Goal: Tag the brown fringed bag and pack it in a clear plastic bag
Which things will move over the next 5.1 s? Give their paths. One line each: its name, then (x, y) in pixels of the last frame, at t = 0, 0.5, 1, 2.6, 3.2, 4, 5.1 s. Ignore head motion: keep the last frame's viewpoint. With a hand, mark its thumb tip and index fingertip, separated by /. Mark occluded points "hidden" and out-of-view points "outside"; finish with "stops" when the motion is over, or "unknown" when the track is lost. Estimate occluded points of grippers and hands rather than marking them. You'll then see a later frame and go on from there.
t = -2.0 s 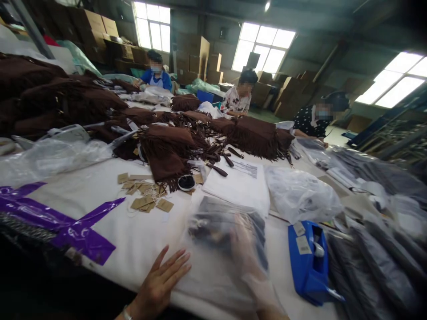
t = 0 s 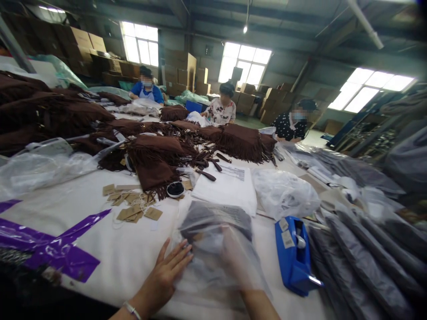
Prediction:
clear plastic bag with brown fringed bag inside: (217, 242) (218, 242) (221, 244) (224, 255) (217, 263) (227, 260) hidden
left hand: (172, 268)/(194, 256) (173, 270)/(193, 260) (167, 272)/(194, 263) (175, 282)/(189, 267) (173, 242)/(168, 248) (219, 253)/(215, 253) unknown
right hand: (222, 245)/(221, 227) (203, 259)/(201, 239) unknown

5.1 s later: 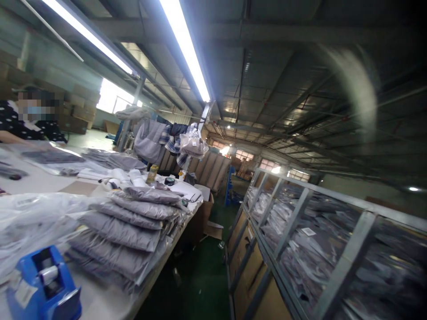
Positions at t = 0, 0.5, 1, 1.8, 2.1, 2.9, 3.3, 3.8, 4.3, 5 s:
piece of clear tape: hidden hidden hidden hidden hidden hidden (67, 315) (63, 312) outside hidden

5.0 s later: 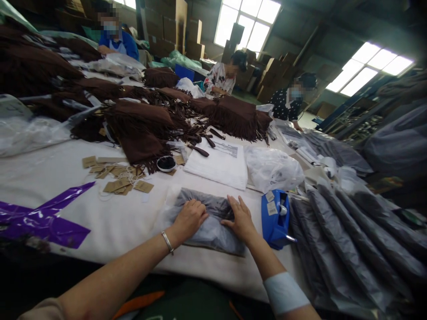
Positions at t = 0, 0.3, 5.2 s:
brown fringed bag: (141, 116) (141, 116) (155, 126)
left hand: (207, 217)/(204, 216) (193, 217)/(190, 213) (164, 125)/(162, 123)
right hand: (227, 217)/(232, 195) (223, 208)/(222, 209) unknown

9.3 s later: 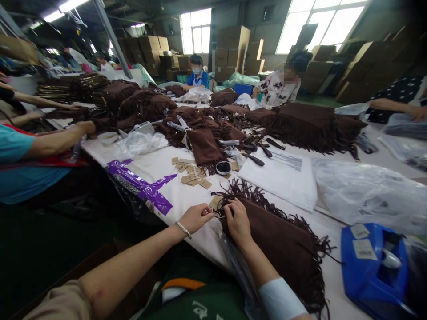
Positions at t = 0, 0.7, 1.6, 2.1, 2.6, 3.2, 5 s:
brown fringed bag: (275, 244) (274, 240) (272, 239) (270, 237) (263, 234) (270, 240) (262, 235)
brown cardboard hang tag: (216, 203) hidden (204, 204) (211, 224) (223, 255) (241, 234) (233, 235)
left hand: (216, 216)/(212, 216) (223, 200)/(222, 197) (202, 201)/(204, 191) (230, 270)/(234, 273) (227, 252)/(236, 253) (213, 228)/(212, 232) (224, 196)/(234, 203)
right hand: (226, 207)/(224, 209) (230, 211)/(229, 213) (224, 236)/(230, 211) (238, 253)/(236, 231) (232, 262)/(236, 236) (244, 235)/(246, 218) (249, 251)/(234, 229)

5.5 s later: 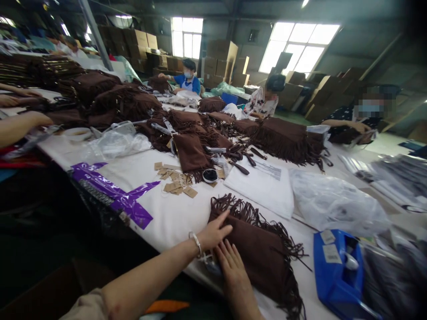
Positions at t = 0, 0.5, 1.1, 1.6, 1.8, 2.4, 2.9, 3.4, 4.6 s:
brown fringed bag: (252, 251) (253, 251) (245, 245) (246, 249) (247, 241) (247, 243) (247, 248) (241, 247) (246, 238)
left hand: (232, 226)/(230, 211) (210, 242)/(213, 241) (231, 245)/(234, 243) (237, 248)/(248, 240) (252, 273)/(271, 262) (257, 273)/(288, 273) (255, 274)/(274, 269) (209, 205)/(207, 208) (237, 253)/(247, 251)
right hand: (228, 267)/(216, 248) (229, 268)/(216, 248) (219, 278)/(221, 252) (287, 265)/(282, 245) (311, 278)/(301, 253) (326, 298)/(284, 267) (306, 259)/(285, 237) (319, 268)/(299, 259) (268, 285)/(257, 260)

